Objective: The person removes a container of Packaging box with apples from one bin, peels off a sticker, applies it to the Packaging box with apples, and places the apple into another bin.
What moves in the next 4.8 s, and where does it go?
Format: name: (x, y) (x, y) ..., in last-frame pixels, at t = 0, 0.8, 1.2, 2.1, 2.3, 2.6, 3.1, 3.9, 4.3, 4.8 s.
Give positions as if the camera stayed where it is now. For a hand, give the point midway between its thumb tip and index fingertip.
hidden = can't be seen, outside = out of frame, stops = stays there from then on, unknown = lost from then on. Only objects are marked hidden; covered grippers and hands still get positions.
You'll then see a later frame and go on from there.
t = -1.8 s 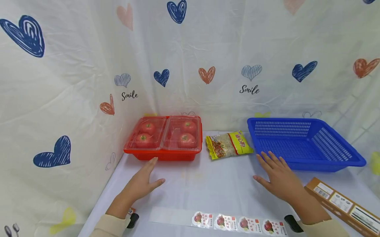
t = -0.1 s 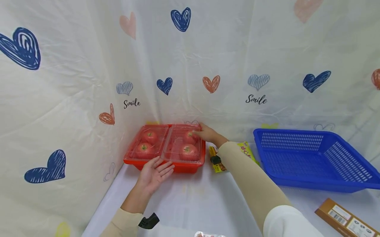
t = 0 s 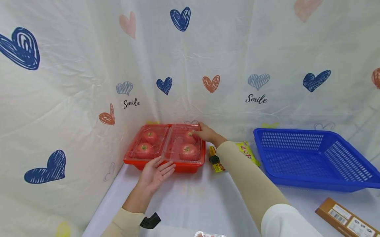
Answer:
clear plastic box of two apples: (183, 144) (184, 137) (193, 139) (205, 153) (208, 155) (212, 159) (219, 169) (232, 182) (232, 188) (234, 190)
left hand: (167, 156) (172, 150) (174, 149) (184, 157) (186, 157) (189, 157) (193, 156) (205, 163) (206, 169) (208, 172)
right hand: (199, 128) (204, 120) (213, 117) (233, 132) (237, 137) (243, 146) (251, 162) (269, 183) (269, 191) (270, 195)

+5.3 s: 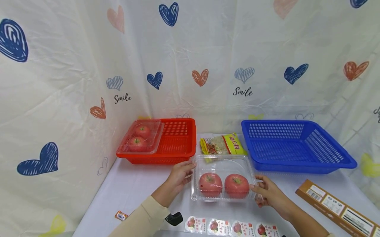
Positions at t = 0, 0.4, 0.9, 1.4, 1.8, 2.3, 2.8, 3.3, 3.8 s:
left hand: (200, 163) (200, 164) (201, 165) (197, 170) (185, 199) (190, 220) (189, 222) (198, 218) (201, 215)
right hand: (258, 180) (256, 180) (256, 181) (259, 183) (254, 184) (217, 216) (205, 226) (198, 228) (199, 228)

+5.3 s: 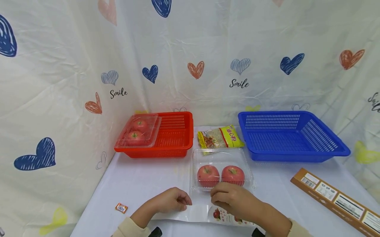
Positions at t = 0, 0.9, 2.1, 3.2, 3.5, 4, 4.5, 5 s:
apple label sticker: hidden (221, 182) (220, 165) stops
left hand: (193, 209) (197, 178) (200, 175) stops
right hand: (218, 206) (227, 174) (223, 158) (222, 165) (220, 162) (220, 165) (223, 165) (229, 175)

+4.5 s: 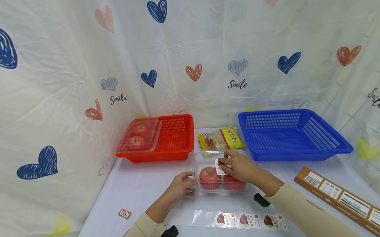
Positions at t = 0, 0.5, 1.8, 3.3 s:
clear plastic box of two apples: (222, 172) (222, 172) (224, 173) (220, 181)
left hand: (201, 177) (202, 177) (203, 156) (204, 183)
right hand: (224, 166) (231, 176) (254, 198) (248, 175)

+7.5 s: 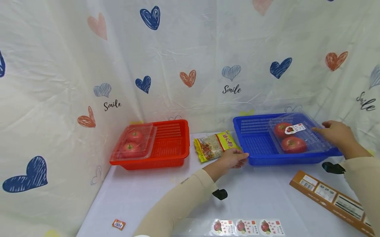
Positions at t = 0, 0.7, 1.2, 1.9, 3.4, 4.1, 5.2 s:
clear plastic box of two apples: (134, 142) (134, 142) (134, 142) (136, 141) (147, 139) (159, 133) (169, 140)
left hand: (252, 155) (207, 137) (165, 128) (138, 131) (144, 127) (144, 121) (150, 127)
right hand: (324, 127) (260, 129) (222, 138) (181, 149) (162, 144) (176, 130) (201, 139)

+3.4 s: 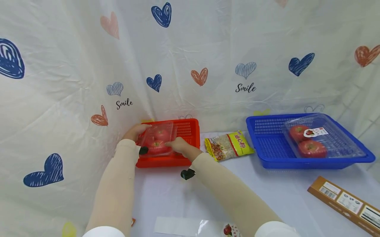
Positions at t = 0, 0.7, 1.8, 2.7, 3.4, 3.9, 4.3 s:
clear plastic box of two apples: (157, 139) (169, 133) (178, 141) (211, 157) (221, 168) (221, 175) (222, 182)
left hand: (155, 126) (155, 120) (160, 127) (179, 156) (189, 176) (191, 186) (193, 198)
right hand: (172, 143) (186, 130) (212, 140) (249, 144) (259, 149) (259, 154) (257, 158)

